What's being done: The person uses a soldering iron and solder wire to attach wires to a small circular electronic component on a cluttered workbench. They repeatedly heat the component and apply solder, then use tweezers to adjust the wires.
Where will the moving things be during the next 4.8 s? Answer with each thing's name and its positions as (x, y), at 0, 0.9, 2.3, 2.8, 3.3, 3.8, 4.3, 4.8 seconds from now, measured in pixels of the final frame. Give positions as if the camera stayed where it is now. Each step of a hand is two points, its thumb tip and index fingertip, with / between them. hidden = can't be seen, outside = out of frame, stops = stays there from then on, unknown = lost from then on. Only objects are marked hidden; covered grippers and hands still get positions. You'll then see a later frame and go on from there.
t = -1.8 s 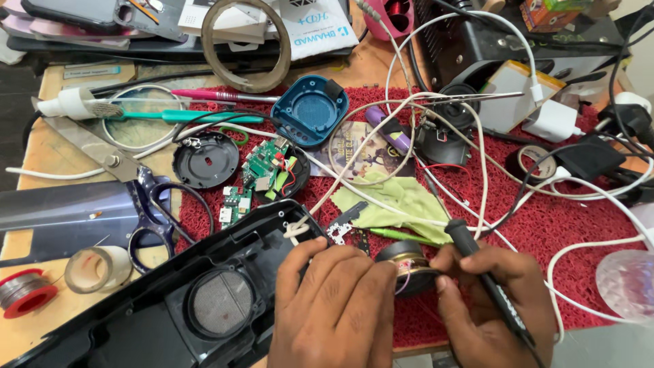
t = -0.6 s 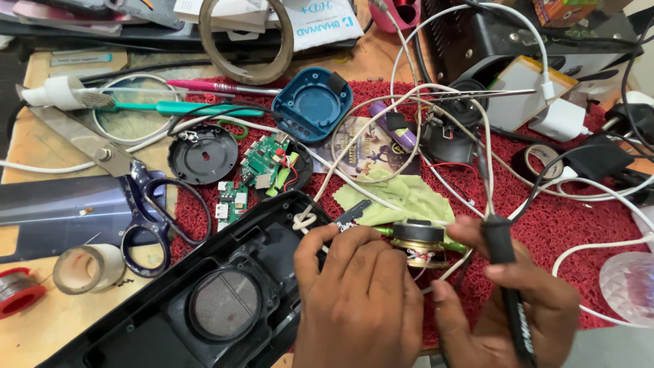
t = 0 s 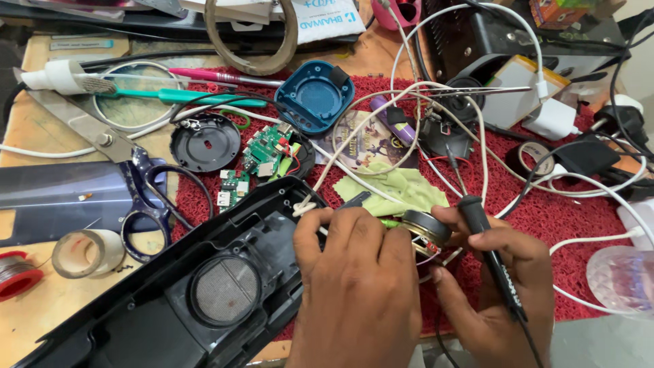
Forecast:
black-handled soldering iron: (480, 227) (490, 234) (480, 337) (474, 338) (475, 338) (477, 338) (478, 338) (489, 344)
left hand: (409, 260)/(400, 252) (418, 266)/(414, 255) (411, 265)/(407, 260) (419, 263)/(409, 260) (426, 272)/(416, 263) (429, 275)/(418, 261) (427, 276)/(419, 262) (427, 269)/(422, 263)
right hand: (436, 271)/(483, 236) (450, 283)/(491, 247) outside/(494, 354) outside/(477, 356) outside/(476, 360) outside/(480, 361) (460, 367)/(482, 358) outside/(496, 367)

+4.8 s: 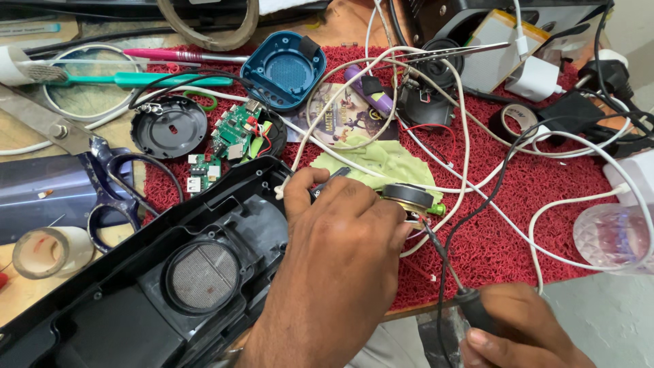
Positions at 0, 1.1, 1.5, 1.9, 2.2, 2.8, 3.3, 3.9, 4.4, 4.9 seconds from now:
left hand: (404, 234)/(399, 229) (397, 222)/(388, 184) (389, 229)/(392, 232) (400, 229)/(389, 240) (397, 237)/(387, 243) (395, 241)/(388, 247) (392, 244)/(387, 244) (396, 241)/(386, 244) (394, 241)/(384, 249) (395, 241)/(384, 252)
right hand: (455, 340)/(477, 325) (451, 326)/(468, 316) (450, 331)/(470, 321) (462, 334)/(484, 324) (457, 335)/(479, 327) (451, 341)/(471, 330) (449, 337)/(470, 331) stops

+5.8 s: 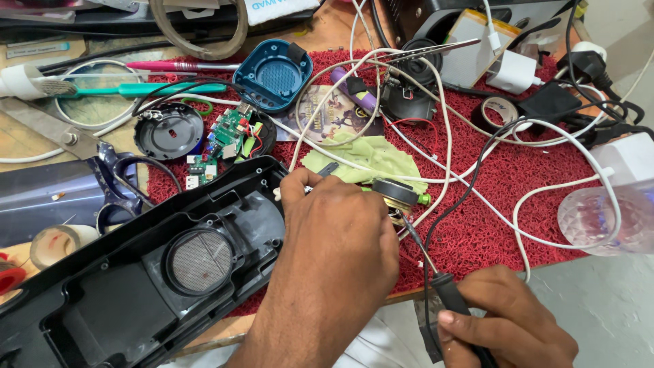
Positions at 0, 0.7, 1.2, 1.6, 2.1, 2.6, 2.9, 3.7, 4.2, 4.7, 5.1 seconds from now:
small round speaker driver: (394, 197) (395, 197) (396, 196) (396, 196) (400, 194) (405, 197) (406, 199) stops
knotted off-white cable: (381, 50) (382, 51) (383, 48) (384, 49) (385, 44) (392, 46) (395, 49) (398, 45) stops
left hand: (385, 223)/(374, 241) (384, 221)/(374, 239) (387, 221)/(374, 239) (386, 218)/(376, 233) (386, 214)/(384, 194) (389, 217)/(400, 191) (390, 226)/(400, 193) (394, 224)/(405, 190) (393, 221)/(401, 197) stops
right hand: (435, 317)/(449, 312) (435, 315)/(445, 309) (432, 314)/(445, 310) (430, 314)/(448, 309) (438, 316)/(453, 306) (442, 316)/(461, 306) stops

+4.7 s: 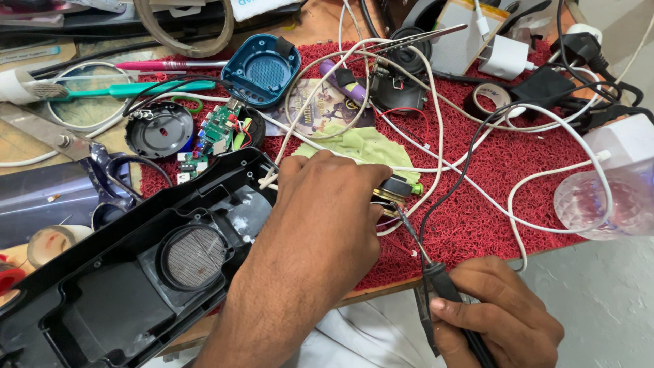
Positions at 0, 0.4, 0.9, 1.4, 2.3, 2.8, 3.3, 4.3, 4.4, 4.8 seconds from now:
black-handled soldering iron: (439, 278) (440, 279) (441, 280) (441, 277) (392, 201) hidden hidden (441, 270) stops
knotted off-white cable: (370, 40) (371, 40) (374, 40) (373, 38) hidden hidden hidden (397, 25) (392, 27) (390, 25)
left hand: (377, 218)/(386, 190) (373, 214)/(384, 191) (376, 218)/(387, 191) (374, 224)/(391, 182) (365, 214)/(373, 200) unknown
right hand: (429, 303)/(444, 299) (428, 304)/(443, 298) (431, 305)/(446, 299) (431, 308)/(449, 298) (385, 196)/(402, 181) unknown

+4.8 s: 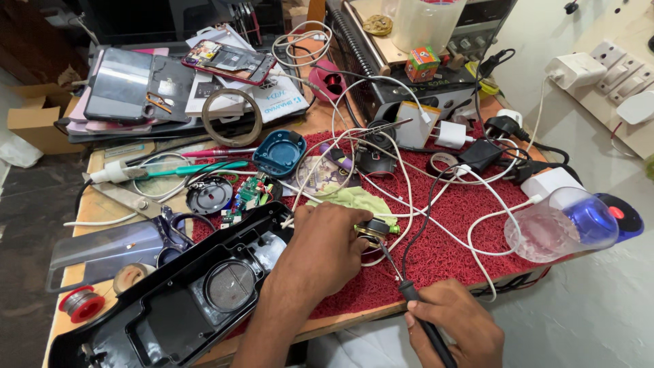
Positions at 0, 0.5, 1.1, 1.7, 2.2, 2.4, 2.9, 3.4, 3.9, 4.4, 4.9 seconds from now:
black-handled soldering iron: (411, 293) (431, 290) (439, 293) (438, 287) (501, 135) (445, 26) (404, 20) outside (442, 18) (449, 282) (440, 285)
knotted off-white cable: (356, 130) (355, 129) (359, 132) (360, 134) (363, 126) (355, 122) (342, 123) (346, 122) (345, 124) (351, 129) (361, 130)
left hand: (359, 249)/(368, 221) (359, 249)/(367, 223) (366, 244)/(365, 243) (360, 246)/(362, 249) (362, 244)/(361, 246) (359, 241)/(360, 244) (352, 242)/(358, 247) (355, 241)/(359, 242) (356, 240)/(358, 243) (363, 243)/(364, 245) (367, 244)/(367, 246)
right hand: (409, 312)/(417, 304) (429, 312)/(441, 296) (445, 312)/(454, 294) (446, 304)/(453, 286) (502, 159)/(505, 138) (442, 27)/(437, 17) (398, 25)/(400, 15) (397, 8)/outside (441, 35)/(446, 13) (472, 304)/(475, 279) (459, 308)/(463, 284)

